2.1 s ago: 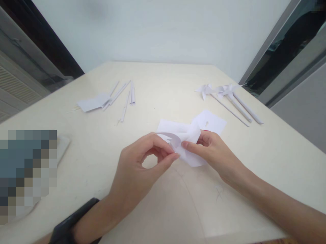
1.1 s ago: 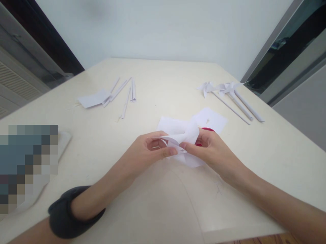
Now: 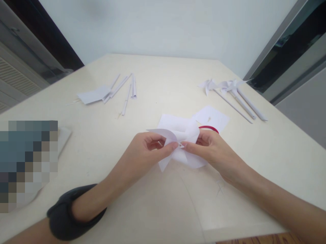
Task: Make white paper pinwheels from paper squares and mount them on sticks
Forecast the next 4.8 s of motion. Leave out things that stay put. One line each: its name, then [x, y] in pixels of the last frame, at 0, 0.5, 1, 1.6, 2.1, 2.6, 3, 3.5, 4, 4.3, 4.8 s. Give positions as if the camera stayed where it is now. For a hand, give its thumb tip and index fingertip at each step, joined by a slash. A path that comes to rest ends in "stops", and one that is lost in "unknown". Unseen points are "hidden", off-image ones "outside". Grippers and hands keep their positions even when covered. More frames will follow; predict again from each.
white paper pinwheel head: [180, 144] [179, 145] [178, 144] [179, 144] [177, 146] [178, 154] [175, 155] [174, 153] [170, 154] [169, 156] [174, 153]
small pin: [209, 119] [209, 119] [209, 119] [209, 119] [214, 117] [184, 144] [176, 152] hidden hidden hidden [178, 153]
left hand: [177, 142]/[179, 147] [177, 142]/[180, 145] [175, 142]/[178, 146] [173, 148]/[178, 141] [178, 148]/[181, 143] [179, 154]/[185, 149] [179, 158]/[184, 159] [178, 155]/[183, 156] [178, 157]/[181, 161] [176, 159]/[177, 160] [176, 154]/[183, 151]
right hand: [182, 143]/[179, 143] [181, 145]/[175, 139] [181, 143]/[174, 138] [182, 145]/[177, 147] [214, 119]/[211, 121] [193, 144]/[180, 143] [189, 156]/[175, 153] [191, 154]/[179, 155] [188, 156]/[177, 160] [185, 156]/[181, 169] [189, 151]/[184, 151]

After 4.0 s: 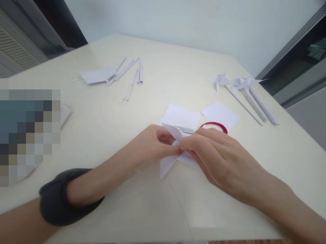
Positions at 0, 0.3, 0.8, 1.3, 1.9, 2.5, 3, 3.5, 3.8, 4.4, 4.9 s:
white paper pinwheel head: [178, 146] [176, 148] [182, 146] [180, 143] [186, 138] [190, 131] [203, 119] [206, 116] [202, 124] [198, 139] [222, 112]
rolled white paper stick: [132, 85] [132, 85] [132, 85] [132, 85] [132, 85] [132, 85] [132, 85] [135, 83] [170, 80] [155, 82] [178, 140]
small pin: hidden hidden [186, 146] [189, 142] [193, 138] hidden hidden hidden hidden hidden hidden
left hand: [185, 150]/[189, 154] [183, 153]/[184, 153] [184, 147]/[191, 144] [187, 146]/[191, 147] [185, 144]/[187, 143] [186, 135]/[183, 135] [134, 88]/[129, 84] [139, 90]/[137, 87] [162, 102]/[163, 109] [175, 116]/[176, 118] [176, 176]/[176, 167]
right hand: [197, 150]/[185, 153] [196, 150]/[189, 163] [199, 145]/[194, 144] [198, 141]/[191, 151] [197, 135]/[195, 138] [199, 129]/[199, 132] [209, 122]/[205, 124] [214, 119]/[207, 119] [209, 125]/[205, 127] [200, 130]/[202, 137] [226, 109]/[222, 113]

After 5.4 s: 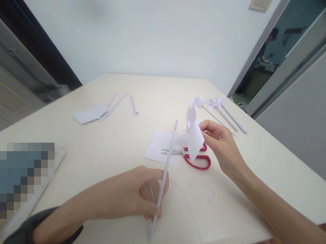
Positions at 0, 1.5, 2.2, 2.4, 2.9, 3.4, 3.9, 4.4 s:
white paper pinwheel head: [193, 134] [183, 134] [173, 103] [179, 103] [203, 106] stops
rolled white paper stick: [165, 176] [164, 191] [173, 154] [176, 150] [219, 119] [220, 128] stops
left hand: [164, 217]/[160, 206] [159, 224]/[163, 215] [173, 174]/[178, 179] [174, 167]/[178, 176] [174, 172]/[175, 179] [172, 174]/[175, 182] [124, 119]/[121, 114] [106, 115]/[104, 112]
right hand: [197, 132]/[197, 136] [189, 139]/[193, 145] [173, 159]/[173, 161] [174, 152]/[176, 156] [212, 126]/[212, 123] [217, 123]/[219, 120] [192, 138]/[194, 145] [190, 143]/[189, 137]

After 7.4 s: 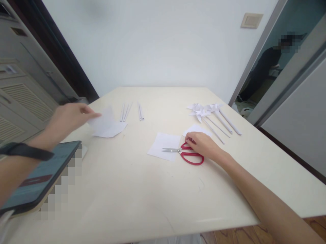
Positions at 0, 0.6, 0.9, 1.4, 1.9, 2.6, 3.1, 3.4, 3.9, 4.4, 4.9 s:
white paper square: [103, 121] [173, 140] [166, 142] [159, 148] [158, 147] [166, 146] [167, 145] [167, 145] [167, 147] [165, 145] [171, 162]
left hand: [106, 114]/[95, 117] [154, 150]/[162, 146] [163, 156]/[168, 144] [156, 148]/[164, 144] [159, 155]/[163, 141] [163, 156]/[164, 167] [163, 159]/[164, 167] [165, 162]/[164, 167] [160, 160]/[159, 165] [160, 159]/[156, 163] [165, 175]/[159, 178]
right hand: [186, 140]/[187, 142] [180, 139]/[179, 140] [176, 141]/[175, 144] [177, 153]/[159, 149] [179, 163]/[159, 148] [168, 159]/[173, 158] [166, 157]/[173, 156] [165, 157]/[174, 156] [174, 151]/[181, 157] [177, 149]/[183, 160] [167, 155]/[182, 159]

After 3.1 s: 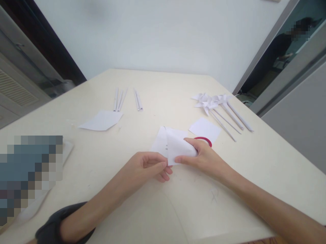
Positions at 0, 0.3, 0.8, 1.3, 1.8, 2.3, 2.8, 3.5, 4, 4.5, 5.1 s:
white paper square: [178, 146] [178, 146] [178, 149] [175, 147] [187, 171] [189, 178] [180, 156] [177, 144] [173, 145] [172, 147] [175, 149]
left hand: [171, 161]/[172, 170] [173, 166]/[172, 171] [167, 163]/[165, 168] [166, 161]/[163, 166] [173, 181]/[167, 186] [172, 187]/[166, 190] [170, 170]/[162, 174] [165, 153]/[163, 161] [163, 156]/[154, 161] [163, 159]/[151, 161] [164, 158]/[162, 155]
right hand: [174, 158]/[181, 157] [173, 159]/[183, 157] [184, 152]/[193, 159] [188, 150]/[195, 162] [177, 158]/[195, 163] [182, 153]/[182, 157] [182, 150]/[187, 160] [186, 146]/[195, 161] [180, 156]/[179, 146] [176, 169]/[170, 141] [179, 150]/[177, 150]

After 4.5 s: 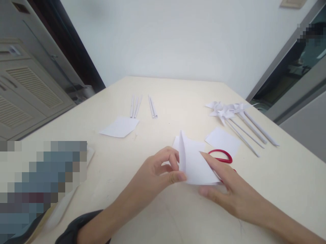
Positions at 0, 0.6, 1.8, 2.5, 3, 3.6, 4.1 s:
white paper square: [195, 162] [199, 164] [192, 172] [193, 171] [194, 167] [194, 164] [205, 181]
left hand: [188, 175]/[175, 177] [190, 174]/[186, 170] [207, 200]/[208, 176] [192, 178]/[187, 194] [196, 185]/[194, 194] [191, 177]/[187, 183] [196, 193]/[195, 207]
right hand: [200, 187]/[192, 154] [203, 165]/[199, 164] [208, 180]/[194, 170] [193, 179]/[200, 177] [196, 175]/[203, 173] [212, 170]/[224, 189] [202, 173]/[215, 183]

